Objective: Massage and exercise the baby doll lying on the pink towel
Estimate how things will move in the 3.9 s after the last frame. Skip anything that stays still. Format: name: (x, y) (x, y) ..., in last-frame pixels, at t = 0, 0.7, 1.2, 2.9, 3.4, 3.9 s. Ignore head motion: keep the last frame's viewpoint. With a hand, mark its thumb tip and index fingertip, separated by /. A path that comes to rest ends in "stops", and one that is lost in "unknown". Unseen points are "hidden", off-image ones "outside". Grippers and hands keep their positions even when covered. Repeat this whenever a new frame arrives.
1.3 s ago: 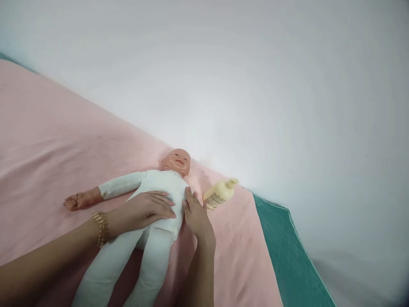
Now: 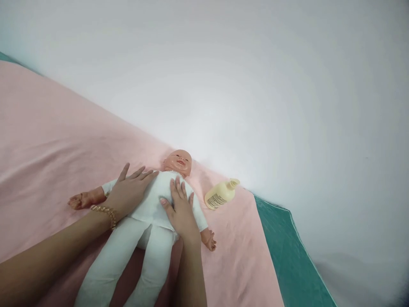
baby doll in white outfit: (158, 205) (160, 205) (160, 206) (155, 215) (157, 212) (159, 210)
left hand: (143, 183)/(156, 173) (172, 220)/(179, 224) (157, 183)/(161, 173) unknown
right hand: (161, 197)/(172, 179) (186, 202)/(188, 189) (183, 206)/(186, 190) (192, 253)/(189, 235) (210, 243)/(204, 242) (225, 217)/(215, 210)

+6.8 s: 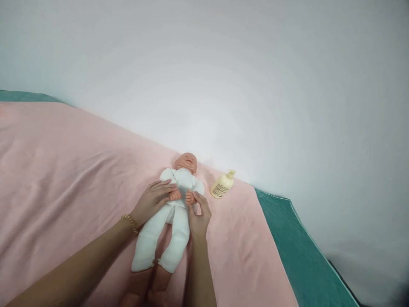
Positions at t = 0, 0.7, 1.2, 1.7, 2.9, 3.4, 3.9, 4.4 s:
left hand: (171, 195)/(177, 190) (162, 184)/(163, 177) unknown
right hand: (190, 202)/(193, 193) (202, 199)/(208, 192) (226, 207)/(226, 204) (226, 204)/(227, 202) (189, 203)/(189, 194) (224, 204)/(225, 203) (222, 204)/(226, 203) (191, 202)/(195, 192)

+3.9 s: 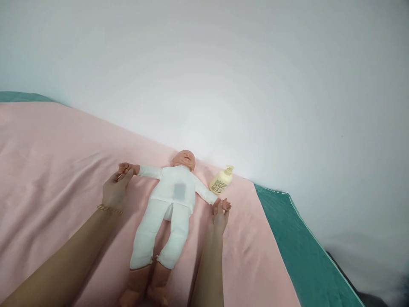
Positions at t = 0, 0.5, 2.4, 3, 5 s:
right hand: (221, 200)/(225, 199) (189, 199)/(194, 189) (217, 197)/(225, 194) (186, 200)/(183, 192) (213, 196)/(218, 190)

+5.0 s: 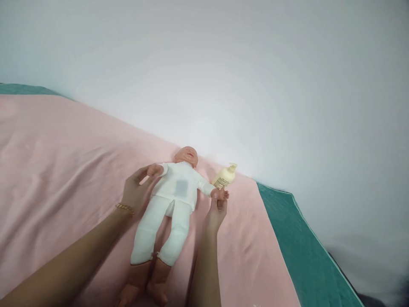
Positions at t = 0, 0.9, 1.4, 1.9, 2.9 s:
left hand: (157, 172)/(156, 167) (172, 192)/(178, 186) (140, 166)/(137, 161) unknown
right hand: (215, 194)/(220, 187) (188, 198)/(186, 188) (214, 194)/(221, 189) (224, 199)/(221, 197) (187, 199)/(187, 191)

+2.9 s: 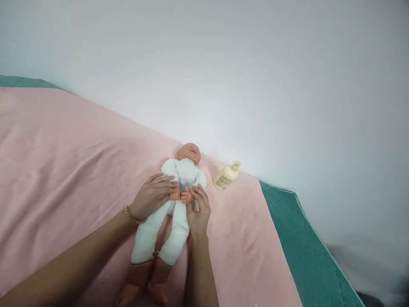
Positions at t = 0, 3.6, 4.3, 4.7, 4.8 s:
left hand: (172, 191)/(178, 192) (141, 191)/(134, 177) (164, 149)/(159, 146) (175, 143)/(172, 145) (174, 146)/(171, 149)
right hand: (189, 198)/(189, 189) (200, 212)/(206, 200) (213, 167)/(215, 164) (208, 156)/(209, 155) (207, 156)/(207, 155)

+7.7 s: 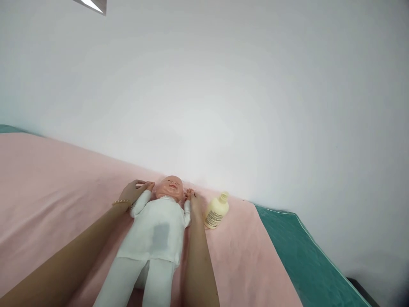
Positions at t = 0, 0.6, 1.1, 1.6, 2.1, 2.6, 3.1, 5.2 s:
baby doll in white outfit: (154, 240) (149, 246) (148, 247) (150, 247) stops
left hand: (150, 183)/(147, 185) (131, 201)/(119, 187) (94, 253)/(87, 227) unknown
right hand: (192, 187)/(186, 191) (193, 213)/(197, 202) (183, 278)/(191, 251) (191, 262)/(200, 237) (198, 195)/(195, 191) (192, 190)/(187, 193) (194, 203)/(197, 196) (217, 241)/(212, 240)

